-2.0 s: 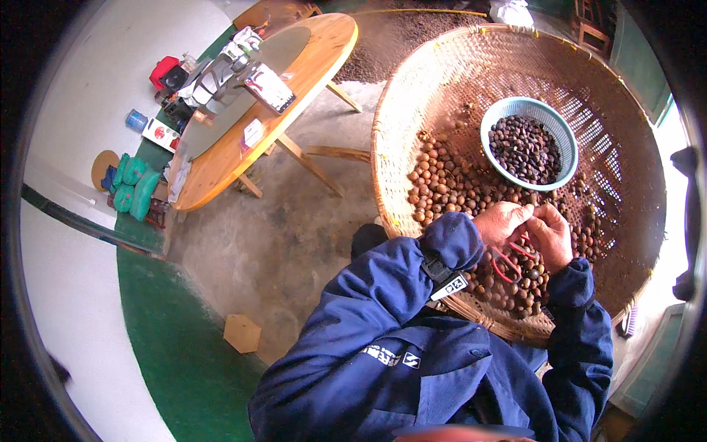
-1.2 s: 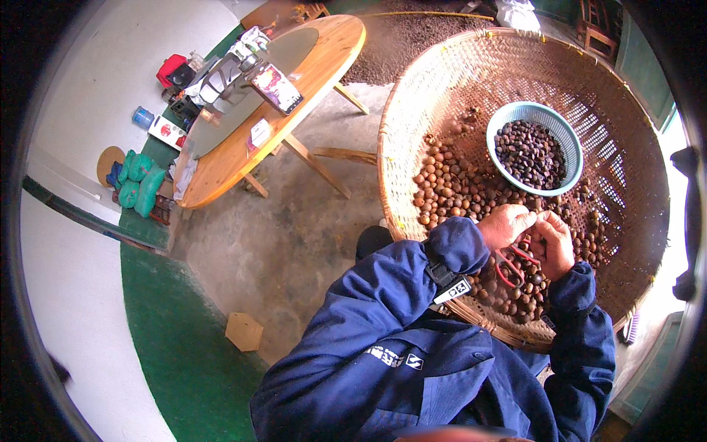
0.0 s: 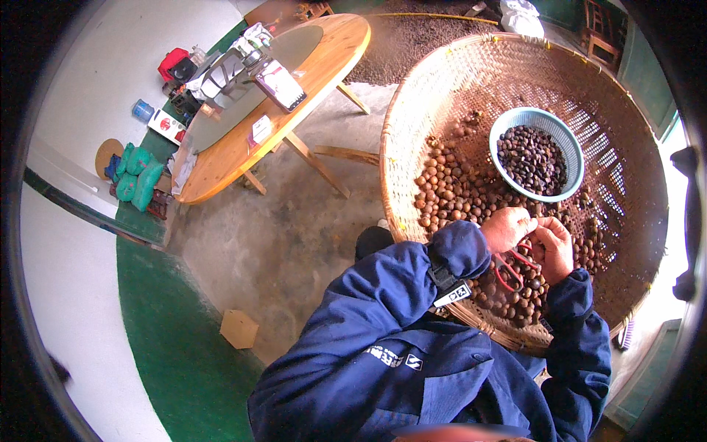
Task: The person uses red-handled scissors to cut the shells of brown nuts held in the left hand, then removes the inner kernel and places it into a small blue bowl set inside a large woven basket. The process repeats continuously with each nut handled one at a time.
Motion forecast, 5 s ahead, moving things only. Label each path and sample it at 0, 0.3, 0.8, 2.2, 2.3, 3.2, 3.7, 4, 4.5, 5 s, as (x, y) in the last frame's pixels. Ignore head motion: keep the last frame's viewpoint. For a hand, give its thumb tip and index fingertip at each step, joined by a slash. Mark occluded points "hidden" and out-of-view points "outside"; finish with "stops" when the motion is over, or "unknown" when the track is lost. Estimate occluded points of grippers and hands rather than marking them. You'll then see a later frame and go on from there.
brown nut: (536, 223) (535, 227) (533, 223) (530, 217) (530, 217) (541, 221) hidden hidden hidden (504, 178)
left hand: (531, 221)/(527, 231) (533, 226)/(526, 234) (529, 221)/(528, 233) (526, 217)/(522, 229) (525, 216)/(521, 227) (540, 227)/(531, 228) (535, 213)/(531, 221) (530, 211)/(532, 209) (523, 197)/(530, 204) (503, 172)/(509, 177)
right hand: (538, 227)/(536, 227) (539, 233)/(538, 230) (535, 230)/(535, 228) (536, 223)/(533, 223) (538, 223)/(536, 223) (550, 214)/(542, 227) (625, 248)/(624, 264) (642, 334)/(638, 336) (636, 339)/(636, 333) (528, 273)/(533, 258)

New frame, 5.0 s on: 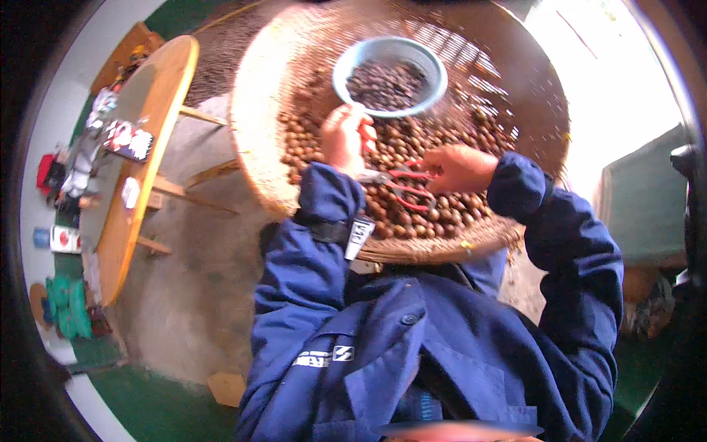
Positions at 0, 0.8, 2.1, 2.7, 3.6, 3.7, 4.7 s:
red-handled scissors: (392, 183) (397, 180) (402, 142) (405, 142) (406, 147) (410, 150) (393, 139)
brown nut: (361, 112) (389, 111) (370, 117) (365, 118) (368, 115) (366, 116) (310, 113)
left hand: (357, 107)/(365, 109) (383, 108)/(393, 119) (359, 114)/(375, 122) (353, 113)/(370, 125) (365, 113)/(373, 122) (356, 111)/(374, 123) (298, 112)/(324, 118)
right hand: (433, 186)/(430, 171) (403, 185)/(406, 173) (407, 177)/(405, 131) (411, 174)/(401, 137) (414, 179)/(400, 149) (412, 180)/(401, 152) (417, 158)/(410, 137)

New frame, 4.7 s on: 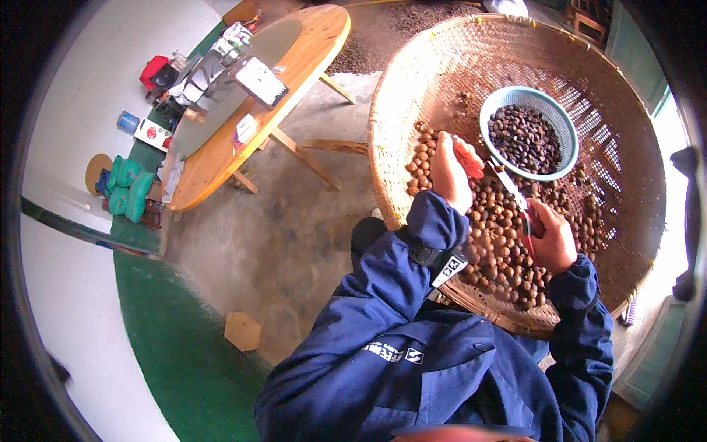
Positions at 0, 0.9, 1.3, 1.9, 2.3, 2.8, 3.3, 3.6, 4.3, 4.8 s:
red-handled scissors: (518, 200) (632, 325) (639, 317) (510, 237) (516, 248) stops
brown nut: (453, 139) (491, 159) (510, 167) (518, 168) (531, 184) (528, 191) (527, 196) (530, 199) (525, 200) (522, 201)
left hand: (443, 134)/(464, 151) (485, 145)/(501, 161) (501, 158)/(515, 168) (512, 169)/(521, 163) (525, 186)/(536, 183) (527, 194)/(532, 204) (528, 200)/(533, 205) (529, 201)/(532, 206) (527, 206)/(522, 213) (519, 184)/(520, 204)
right hand: (527, 223)/(529, 202) (620, 334)/(618, 319) (627, 330)/(617, 307) (519, 245)/(522, 236) (530, 195)/(530, 175) (535, 204)/(532, 191) (536, 213)/(528, 199) (535, 214)/(530, 197) (529, 208)/(530, 201) (529, 205)/(520, 196)

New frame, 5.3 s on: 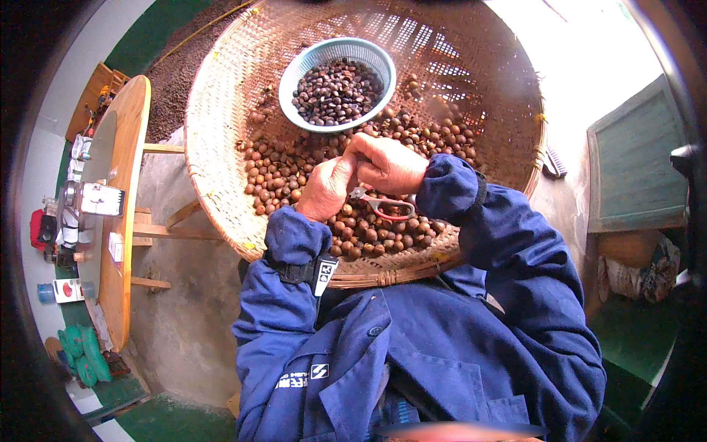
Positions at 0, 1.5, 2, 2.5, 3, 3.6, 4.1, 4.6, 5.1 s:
brown nut: hidden hidden (346, 158) (359, 149) (352, 154) (343, 161) (341, 163) (341, 157) (351, 154)
left hand: (350, 154)/(356, 175) (349, 155)/(356, 173) (331, 142)/(342, 175) (354, 151)/(363, 161) (360, 157)/(366, 169) (333, 151)/(346, 177) (327, 149)/(341, 175) (328, 142)/(341, 167) (345, 155)/(353, 166)
right hand: (358, 168)/(350, 157) (355, 168)/(352, 156) (358, 153)/(352, 154) (360, 160)/(354, 151) (378, 156)/(365, 151) (365, 151)/(369, 156) (350, 162)/(336, 157) (349, 160)/(337, 149) (352, 171)/(350, 154)

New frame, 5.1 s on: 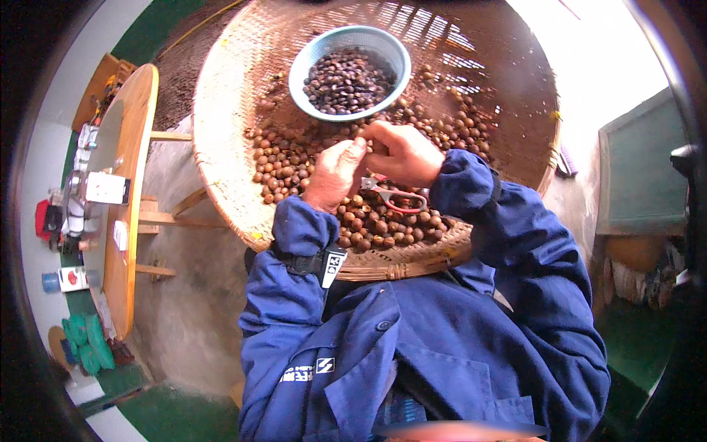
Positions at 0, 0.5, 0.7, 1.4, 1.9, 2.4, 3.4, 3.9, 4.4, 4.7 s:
brown nut shell pieces: hidden hidden hidden hidden hidden hidden hidden (383, 127) (402, 126) (402, 121)
left hand: (360, 145)/(367, 157) (374, 144)/(388, 149) (375, 145)/(389, 152) (363, 153)/(373, 170) (358, 144)/(370, 165) (362, 146)/(373, 163) (353, 144)/(358, 165) (352, 148)/(364, 152) (315, 130)/(349, 137) (328, 88)/(338, 86)
right hand: (367, 162)/(365, 144) (384, 156)/(375, 142) (388, 153)/(378, 143) (374, 160)/(371, 149) (374, 158)/(370, 150) (372, 155)/(371, 147) (365, 156)/(370, 150) (383, 135)/(373, 132) (391, 110)/(387, 126) (393, 106)/(393, 123)

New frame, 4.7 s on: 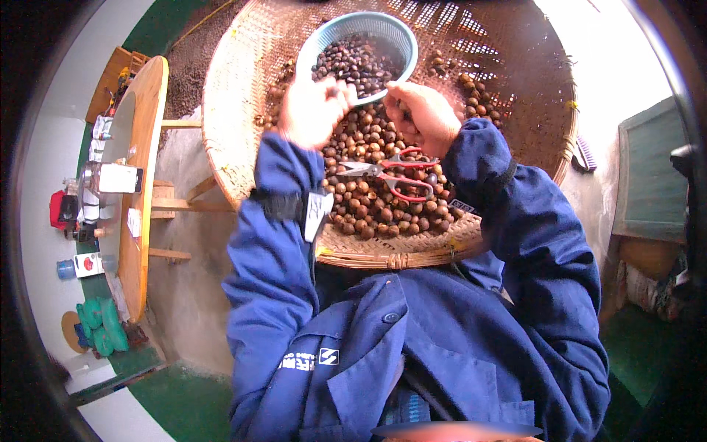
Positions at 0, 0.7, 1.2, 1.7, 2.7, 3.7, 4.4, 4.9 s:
red-handled scissors: (386, 173) (386, 173) (386, 173) (386, 173) (387, 172) (381, 138) (367, 141) (367, 144)
brown nut shell pieces: (402, 106) (414, 87) hidden hidden hidden hidden hidden hidden
brown nut: hidden hidden hidden (350, 110) (320, 105) (300, 111) (328, 115) (329, 115)
left hand: (327, 74)/(340, 72) (366, 131)/(370, 114) (353, 130)/(357, 125) (348, 111)/(356, 108) (316, 102)/(326, 104) (287, 108)/(315, 114) (313, 118)/(339, 121) (313, 114)/(339, 125)
right hand: (393, 91)/(394, 108) (408, 69)/(403, 87) (425, 65)/(423, 82) (595, 161)/(586, 158) (402, 170)/(402, 158) (391, 161)/(390, 142) (375, 174)/(372, 127) (375, 177)/(370, 134)

